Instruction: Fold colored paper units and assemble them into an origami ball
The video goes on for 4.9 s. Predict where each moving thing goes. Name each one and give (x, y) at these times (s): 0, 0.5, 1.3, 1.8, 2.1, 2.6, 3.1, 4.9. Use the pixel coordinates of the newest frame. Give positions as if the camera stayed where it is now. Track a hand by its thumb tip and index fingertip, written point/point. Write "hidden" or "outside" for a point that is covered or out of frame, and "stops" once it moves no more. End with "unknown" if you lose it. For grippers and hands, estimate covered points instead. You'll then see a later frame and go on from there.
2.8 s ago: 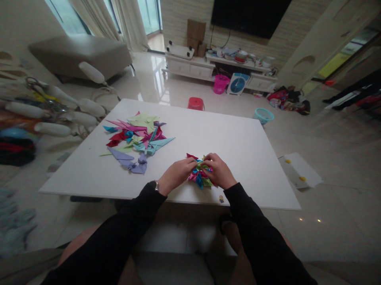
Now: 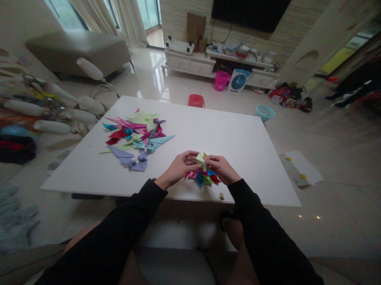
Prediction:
light green paper unit: (201, 161) (201, 161) (201, 159) (202, 158) (223, 151) (223, 174) (219, 177) (217, 179)
red paper unit: (114, 139) (114, 139) (114, 139) (114, 139) (114, 139) (114, 139) (114, 139) (114, 121)
left hand: (203, 167)/(200, 155) (202, 164)/(198, 157) (202, 164)/(196, 160) (201, 160)/(198, 161) (196, 156)/(193, 156) (189, 154)/(189, 154) (188, 153)/(188, 153) (114, 131)/(116, 127)
right hand: (203, 162)/(204, 164) (203, 161)/(203, 164) (201, 162)/(203, 166) (202, 161)/(204, 164) (223, 151)/(223, 154) (226, 175)/(227, 174) (221, 175)/(223, 175) (217, 163)/(219, 166)

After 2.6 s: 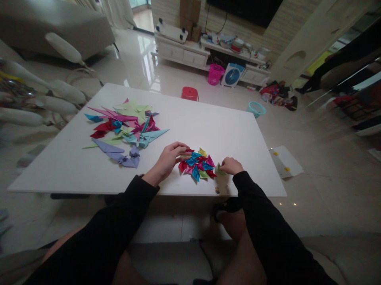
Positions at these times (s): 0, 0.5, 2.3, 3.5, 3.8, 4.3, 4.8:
light green paper unit: (219, 169) (214, 171) stops
red paper unit: (99, 133) (99, 133) (100, 110) (196, 159) (214, 147) (212, 152) (209, 155)
left hand: (187, 148)/(187, 148) (186, 148)/(186, 148) (101, 123)/(103, 118) (190, 163)/(197, 159) (188, 157)/(195, 153) (184, 157)/(192, 154) (179, 155)/(186, 152)
right hand: (222, 170)/(222, 168) (216, 169)/(219, 170) (214, 158)/(215, 161) (197, 159)/(197, 161) (216, 147)/(216, 150) (213, 151)/(215, 153) (211, 152)/(211, 151)

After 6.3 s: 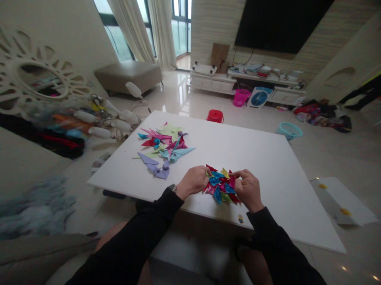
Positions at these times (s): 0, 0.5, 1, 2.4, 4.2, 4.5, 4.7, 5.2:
shiny blue paper unit: (143, 136) (143, 136) (143, 136) (143, 136) (138, 136) (171, 148) (218, 171) (221, 176)
left hand: (207, 177)/(211, 178) (211, 175)/(214, 176) (210, 178)/(208, 182) (185, 167)/(190, 166) (140, 139)/(139, 142) (172, 153)/(174, 149) (214, 184)/(220, 179) (218, 193)/(224, 190)
right hand: (238, 180)/(230, 181) (230, 179)/(226, 179) (236, 185)/(232, 188) (232, 176)/(222, 172) (246, 169)/(244, 166) (249, 171)/(246, 168) (248, 172)/(245, 171) (228, 180)/(224, 180)

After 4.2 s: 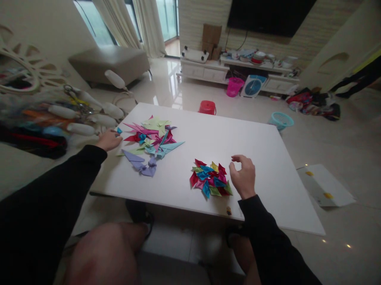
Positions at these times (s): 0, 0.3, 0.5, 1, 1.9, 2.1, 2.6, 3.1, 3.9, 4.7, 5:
shiny blue paper unit: (118, 131) (154, 145) (205, 168) (209, 172) (223, 173) (219, 175) (219, 179) stops
red paper unit: (199, 164) (199, 164) (199, 164) (199, 164) (199, 164) (199, 164) (199, 164) (199, 164) (199, 164) (201, 162) (207, 165)
left hand: (122, 135)/(120, 138) (155, 149)/(157, 145) (200, 180)/(206, 174) (204, 189)/(211, 185) (189, 173)/(195, 172) (189, 173)/(195, 172) (189, 173)/(195, 172) (184, 179)/(188, 180) (194, 176)/(197, 167) (198, 161)/(199, 158) (203, 164)/(204, 160)
right hand: (233, 163)/(231, 160) (236, 165)/(233, 162) (235, 167)/(232, 165) (215, 175)/(211, 175) (227, 173)/(226, 174) (225, 174)/(224, 176) (228, 173)/(228, 172) (229, 176)/(231, 171) (229, 178)/(230, 175) (234, 178)/(235, 175) (234, 178)/(234, 175)

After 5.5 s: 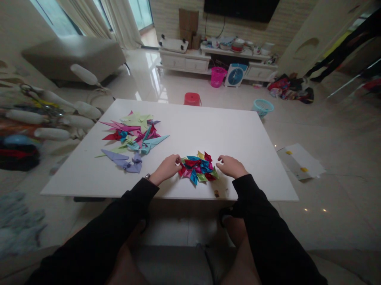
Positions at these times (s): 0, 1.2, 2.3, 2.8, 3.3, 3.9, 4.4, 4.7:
multicolored origami ball: (198, 168) (198, 168) (184, 171) (181, 172) (175, 174) stops
red paper unit: (181, 162) (200, 171) (173, 183) (173, 183) (173, 183) (173, 183) (173, 183) hidden
lavender paper unit: (133, 167) (133, 167) (133, 167) (133, 167) (132, 168) (134, 168) (138, 158) (174, 162)
left hand: (181, 166)/(181, 165) (194, 177)/(195, 178) (169, 162)/(174, 159) (162, 161)/(165, 159) (122, 166)/(123, 162) (125, 170)/(126, 167) (135, 156)/(140, 151) (166, 163)/(172, 155)
right hand: (217, 164)/(218, 161) (218, 164)/(219, 162) (194, 163)/(195, 156) (198, 158)/(199, 152) (206, 157)/(207, 148) (205, 159)/(204, 150) (202, 159)/(200, 152) (189, 162)/(189, 162)

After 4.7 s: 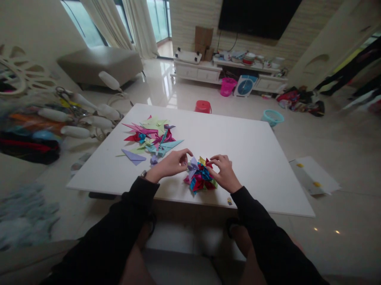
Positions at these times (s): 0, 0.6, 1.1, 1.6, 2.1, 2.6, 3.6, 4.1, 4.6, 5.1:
lavender paper unit: (193, 166) (204, 167) (207, 166) (207, 166) (207, 164) (207, 164) (209, 168) (257, 172) (261, 179) hidden
left hand: (186, 166)/(192, 159) (200, 170)/(203, 159) (207, 168)/(209, 161) (206, 169)/(207, 166) (209, 171)/(207, 166) (208, 173)/(209, 159) (208, 173)/(206, 159) (203, 171)/(203, 159) (201, 172)/(202, 161) (174, 160)/(177, 156)
right hand: (207, 167)/(207, 167) (208, 166)/(208, 169) (212, 162)/(210, 163) (210, 164)/(210, 165) (210, 164)/(210, 167) (210, 164)/(211, 166) (214, 166)/(216, 169) (263, 170)/(263, 172) (266, 175)/(268, 173) (243, 162)/(243, 161)

